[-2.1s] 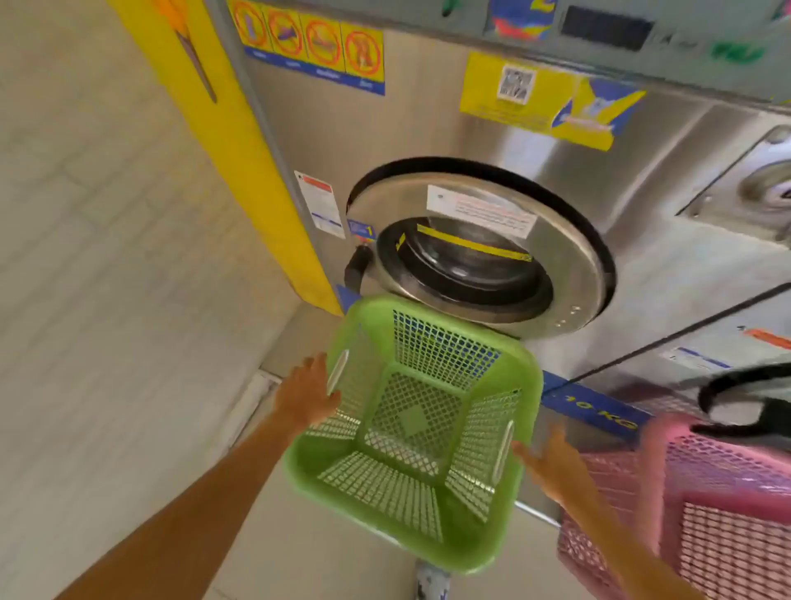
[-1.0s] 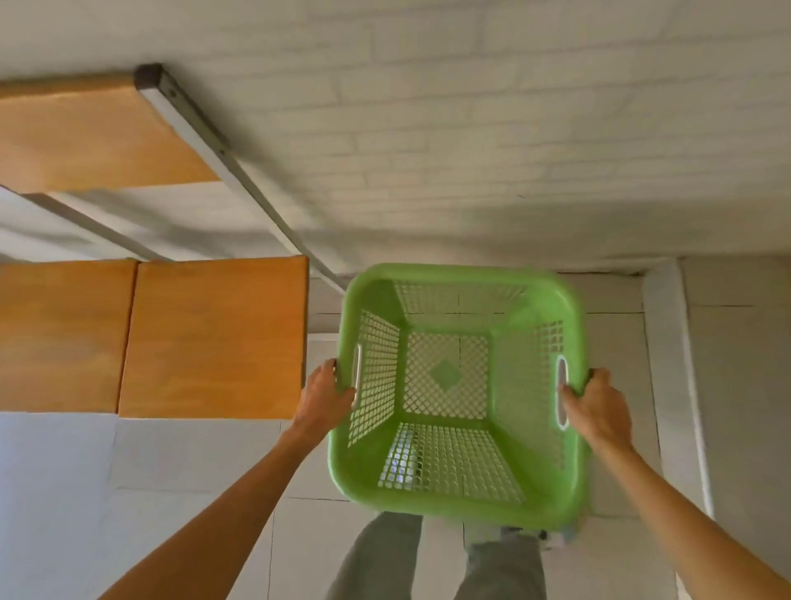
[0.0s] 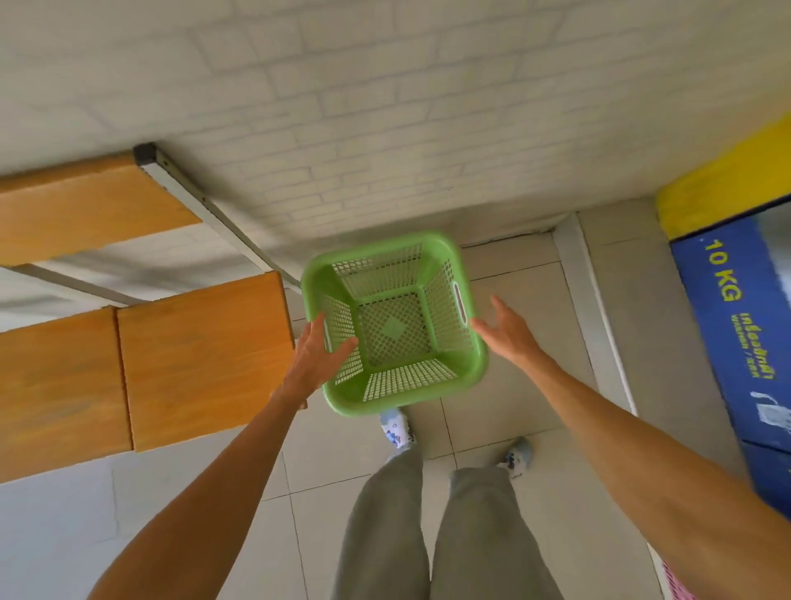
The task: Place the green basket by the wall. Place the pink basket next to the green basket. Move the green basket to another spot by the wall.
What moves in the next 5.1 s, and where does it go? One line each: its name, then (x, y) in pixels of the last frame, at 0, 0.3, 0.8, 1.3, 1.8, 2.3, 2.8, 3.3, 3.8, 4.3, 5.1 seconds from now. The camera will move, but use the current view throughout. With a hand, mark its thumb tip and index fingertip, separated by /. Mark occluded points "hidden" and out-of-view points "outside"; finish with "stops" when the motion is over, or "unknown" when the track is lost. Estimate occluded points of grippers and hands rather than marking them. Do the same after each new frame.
pink plastic laundry basket: (675, 584) (675, 584) (675, 584) (675, 584) (675, 584) (711, 578) (606, 510) (580, 384) (560, 289) (576, 272) (576, 272)
left hand: (360, 337)/(329, 313) (488, 374)/(450, 309) outside outside outside outside (657, 559)/(640, 529) (569, 423)/(548, 399) (539, 315)/(524, 299) (524, 294)/(492, 278) (335, 333)/(311, 318)
right hand: (467, 320)/(493, 296) (626, 407)/(650, 389) outside outside outside outside outside (744, 399)/(739, 394) (677, 280)/(669, 271) (632, 267)/(647, 246) (458, 306)/(474, 291)

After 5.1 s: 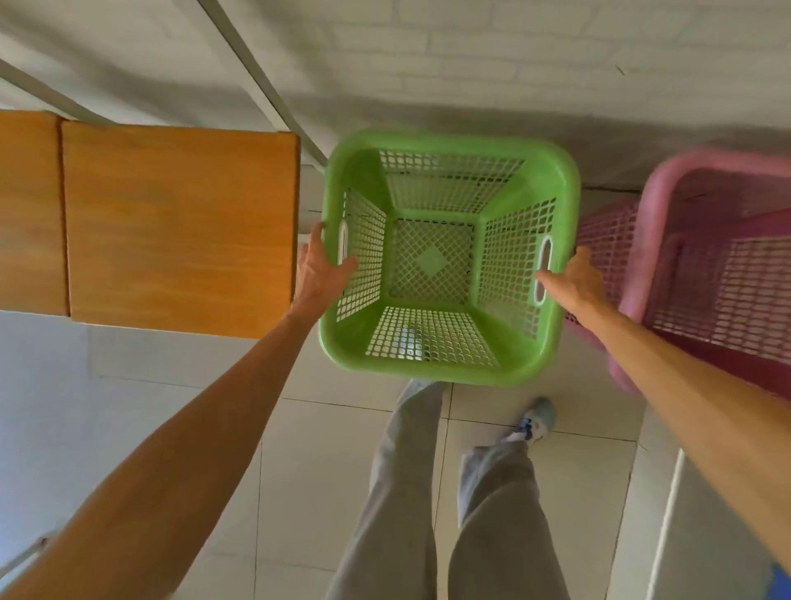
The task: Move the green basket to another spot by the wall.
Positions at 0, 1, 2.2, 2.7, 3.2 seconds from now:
green plastic laundry basket: (445, 257) outside outside outside outside
left hand: (354, 257)/(326, 223) outside outside outside outside

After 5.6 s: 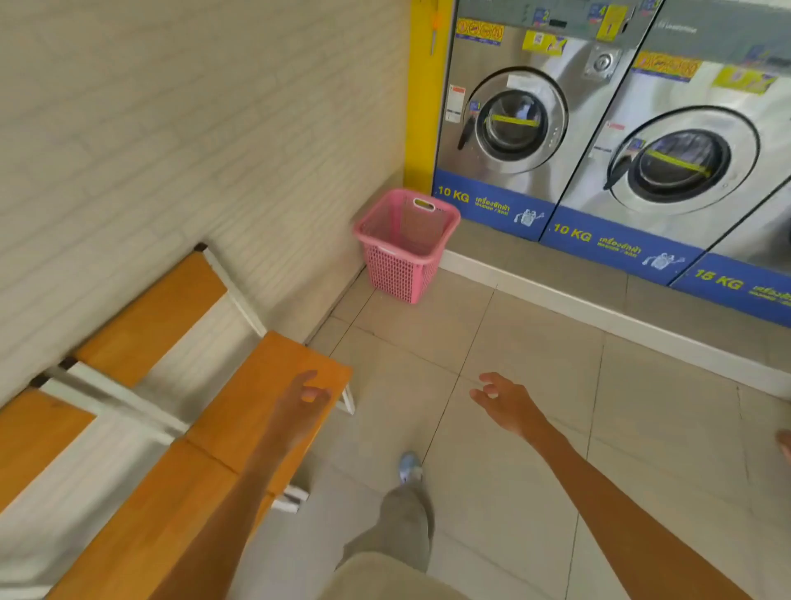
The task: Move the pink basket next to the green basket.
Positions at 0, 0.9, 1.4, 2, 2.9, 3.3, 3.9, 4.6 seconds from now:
pink plastic laundry basket: (405, 245) (405, 245) (405, 245) (405, 241) (449, 251) (525, 328) (602, 522) outside
left hand: (332, 388)/(320, 370) (436, 182)/(422, 183) (421, 193)/(410, 198) (400, 234)/(382, 243) (489, 260)/(478, 270) (660, 321)/(671, 342) outside outside
right hand: (471, 391)/(478, 382) (512, 169)/(512, 168) (467, 161)/(466, 160) (432, 201)/(431, 199) (421, 181)/(420, 183) (484, 255)/(468, 267) (517, 483)/(504, 484) outside

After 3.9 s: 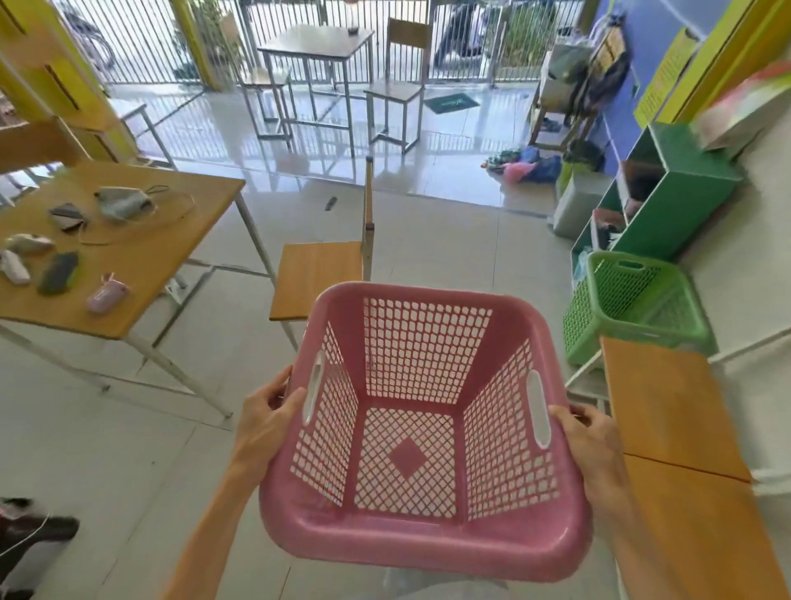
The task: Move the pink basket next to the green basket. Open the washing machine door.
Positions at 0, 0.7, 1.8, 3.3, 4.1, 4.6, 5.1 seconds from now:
pink plastic laundry basket: (423, 433) (472, 258) (640, 183) (649, 292) (636, 288) (636, 288) hidden
left hand: (306, 387)/(302, 359) (407, 183)/(411, 175) (615, 112)/(631, 100) (638, 247)/(641, 252) (739, 199)/(742, 211) (769, 239)/outside (703, 362)/(751, 414)
right hand: (550, 406)/(552, 409) (559, 226)/(563, 241) (723, 178)/(717, 193) (655, 302)/(658, 313) (744, 231)/(741, 256) (710, 278)/(701, 314) (590, 382)/(568, 426)

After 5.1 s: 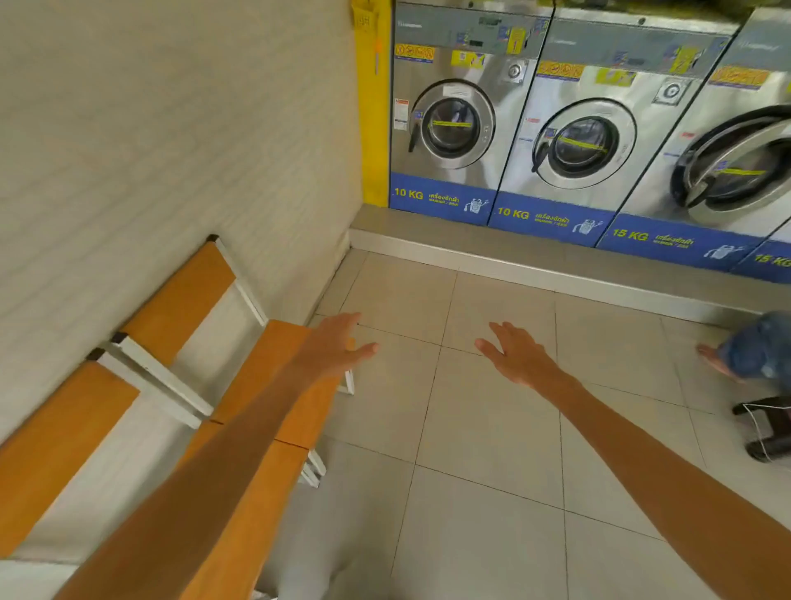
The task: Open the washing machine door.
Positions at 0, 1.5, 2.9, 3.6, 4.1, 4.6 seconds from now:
round steel washing machine door: (583, 145) (583, 145) (588, 146) (601, 160) (626, 171) (626, 171)
left hand: (376, 347)/(359, 314) (518, 109)/(510, 103) (537, 111)/(543, 101) (536, 116)/(542, 104) (541, 112)/(544, 101) (554, 120)/(551, 113)
right hand: (480, 341)/(493, 323) (555, 126)/(564, 125) (544, 141)/(547, 149) (575, 164)/(586, 175) (631, 168)/(634, 177) (634, 173)/(635, 184)

